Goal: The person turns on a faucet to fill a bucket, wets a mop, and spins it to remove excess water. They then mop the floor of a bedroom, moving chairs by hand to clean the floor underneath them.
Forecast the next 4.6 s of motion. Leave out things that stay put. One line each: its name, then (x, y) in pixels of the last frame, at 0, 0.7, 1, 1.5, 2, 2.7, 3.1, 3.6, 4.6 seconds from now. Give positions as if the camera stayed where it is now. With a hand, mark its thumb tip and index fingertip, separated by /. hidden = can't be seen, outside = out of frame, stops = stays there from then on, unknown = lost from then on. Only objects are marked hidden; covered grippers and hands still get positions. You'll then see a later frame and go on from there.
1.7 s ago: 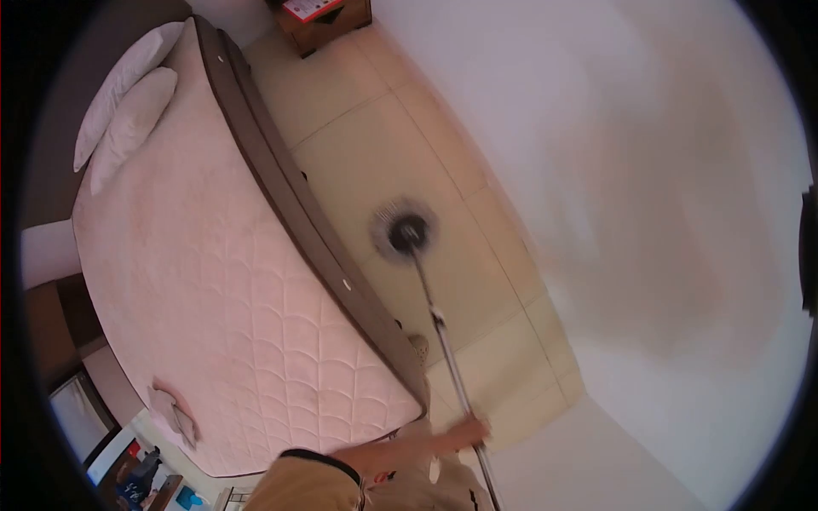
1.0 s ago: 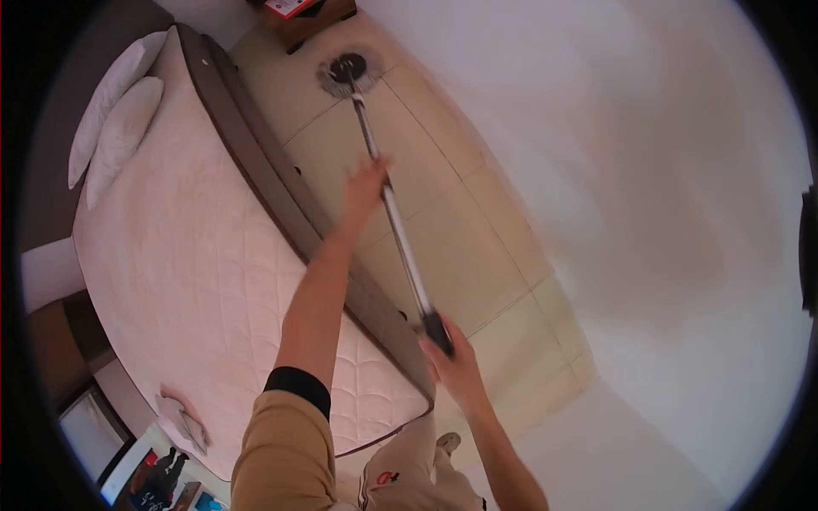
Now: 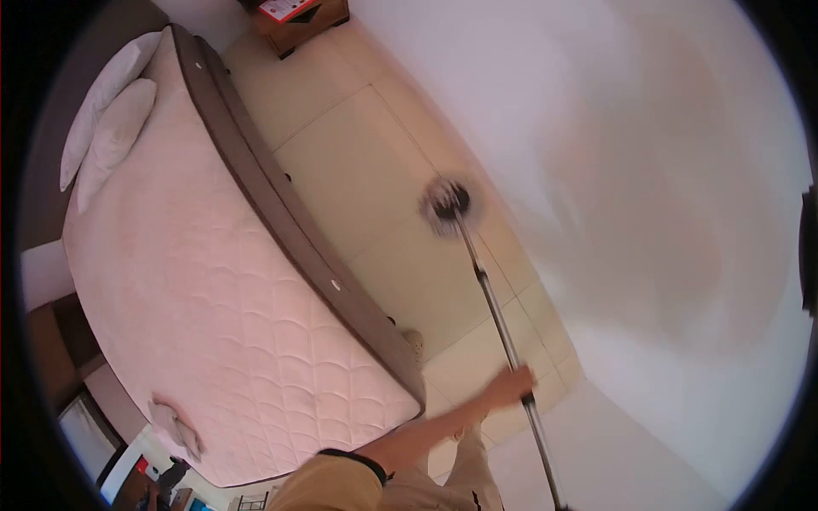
spin mop with metal handle: (484, 284) (325, 210) (270, 157) (271, 158) (469, 382) (489, 418) (557, 486) (535, 474) (570, 448)
left hand: (525, 391)/(527, 388) (364, 312)/(365, 275) (374, 341)/(341, 304) (345, 394)/(332, 373) (507, 452)/(514, 446) (435, 384)/(444, 367) (534, 501)/(541, 497) (493, 464)/(502, 461) (529, 427)/(539, 423)
right hand: outside/(561, 509) (435, 443)/(440, 421) (390, 329)/(390, 300) (375, 290)/(379, 268) outside (551, 502)/outside outside outside outside

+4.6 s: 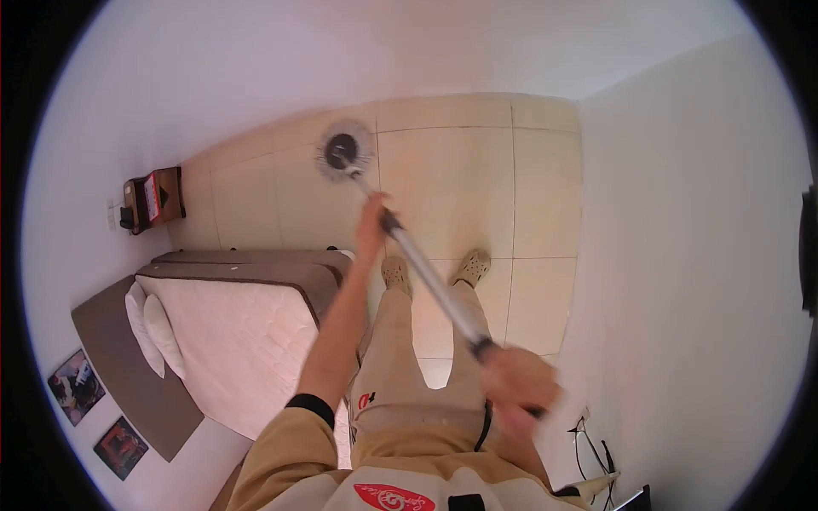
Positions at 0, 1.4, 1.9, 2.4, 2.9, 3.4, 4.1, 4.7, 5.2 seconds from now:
spin mop with metal handle: (369, 195) (437, 222) (565, 247) (368, 302) (589, 332) (444, 357) (496, 418) (519, 438) (495, 455)
left hand: (396, 216)/(393, 201) (456, 229)/(450, 216) (583, 297)/(590, 288) (400, 297)/(389, 293) (598, 355)/(604, 348) (452, 340)/(449, 336) (520, 408)/(523, 406) (547, 416)/(547, 413) (513, 431)/(514, 429)
right hand: (527, 404)/(517, 397) (624, 432)/(609, 424) (682, 487)/(665, 489) (487, 484)/(486, 475) outside (563, 505)/(561, 498) outside outside outside

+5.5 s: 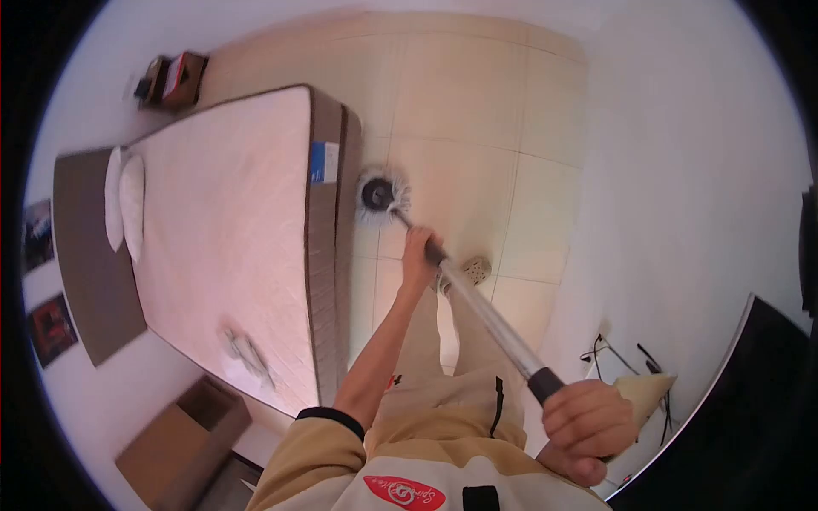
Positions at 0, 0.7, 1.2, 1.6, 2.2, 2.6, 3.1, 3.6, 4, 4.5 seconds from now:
spin mop with metal handle: (410, 227) (332, 350) (289, 258) (341, 190) (490, 288) (459, 443) (412, 474) (366, 364) (368, 380) (357, 391)
left hand: (437, 241)/(431, 233) (383, 349)/(370, 346) (381, 224)/(366, 218) (431, 202)/(413, 187) (517, 310)/(517, 296) (471, 437)/(480, 433) (427, 479)/(432, 478) (379, 349)/(385, 345) (359, 420)/(364, 419) (349, 428)/(353, 426)
right hand: (561, 468)/(553, 453) (362, 427)/(375, 420) (293, 482)/(347, 477) (379, 441)/(406, 432) (492, 503)/(487, 501) outside outside (348, 462)/(358, 448) (342, 495)/(345, 488) (340, 496)/(346, 490)

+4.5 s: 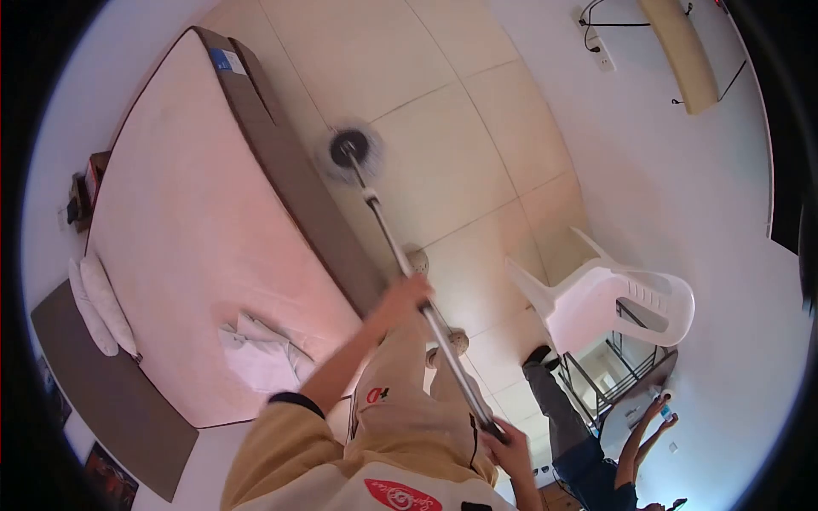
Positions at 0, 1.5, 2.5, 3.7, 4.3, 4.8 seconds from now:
spin mop with metal handle: (387, 234) (471, 285) (532, 192) (570, 143) (582, 137) (582, 227)
left hand: (424, 319)/(426, 311) (486, 382)/(496, 379) (543, 273)/(548, 266) (580, 223)/(581, 216) (585, 200)/(590, 193) (590, 302)/(591, 295)
right hand: (486, 439)/(488, 424) (507, 495)/(507, 488) (593, 397)/(591, 383) (637, 321)/(632, 311) (650, 302)/(643, 294) (624, 408)/(620, 401)

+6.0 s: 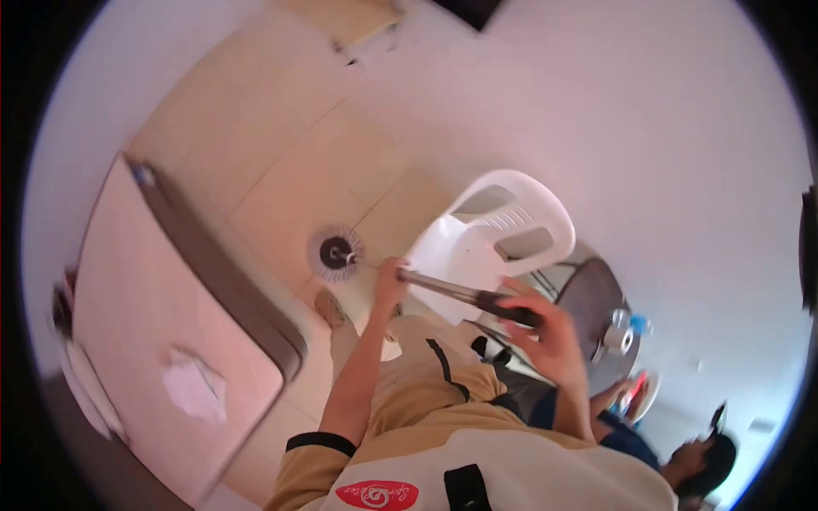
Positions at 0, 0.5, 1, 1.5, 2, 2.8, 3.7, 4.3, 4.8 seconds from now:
spin mop with metal handle: (380, 268) (330, 285) (312, 292) (295, 290) (319, 330) (346, 407) (363, 412) (364, 354) (363, 335)
white plastic chair: (476, 249) (477, 247) (467, 259) (422, 343) (401, 434) (405, 475) (386, 458) stops
left hand: (406, 278)/(404, 269) (252, 321)/(250, 318) (219, 342)/(218, 337) (200, 291)/(201, 286) (251, 316)/(251, 312) (332, 415)/(333, 413) (365, 435)/(365, 424) (396, 368)/(392, 361) (384, 339)/(379, 335)
right hand: (507, 333)/(504, 301) (561, 228)/(578, 213) (546, 248)/(561, 239) (461, 421)/(461, 417) (429, 507)/(431, 504) outside outside/(411, 506) (472, 485)/(466, 481) (489, 409)/(490, 409)

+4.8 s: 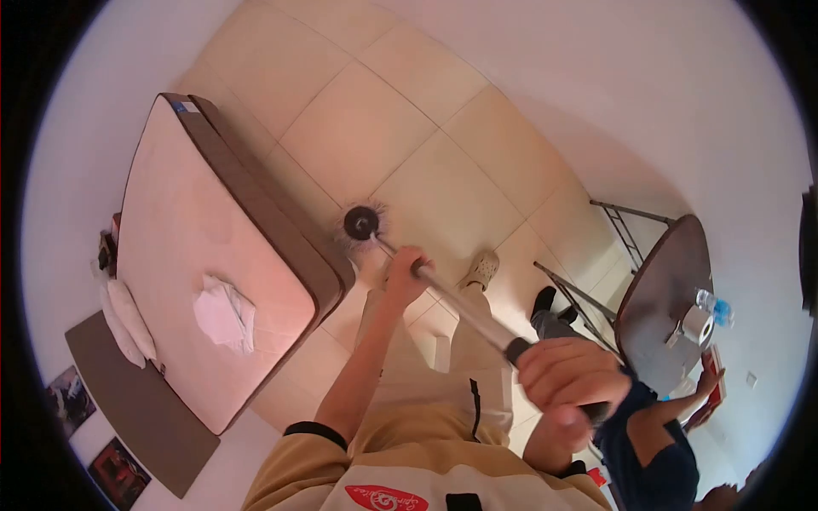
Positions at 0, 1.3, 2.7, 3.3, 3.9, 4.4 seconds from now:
spin mop with metal handle: (391, 252) (499, 188) (548, 213) (417, 351) (601, 250) (424, 371)
left hand: (432, 268)/(426, 261) (547, 213)/(543, 201) (592, 232)/(588, 223) (443, 334)/(437, 333) (620, 259)/(621, 250) (448, 353)/(443, 353)
right hand: (558, 413)/(558, 409) (747, 270)/(730, 292) (734, 351)/(721, 363) (545, 420)/(554, 421) (724, 382)/(718, 387) (542, 463)/(549, 459)

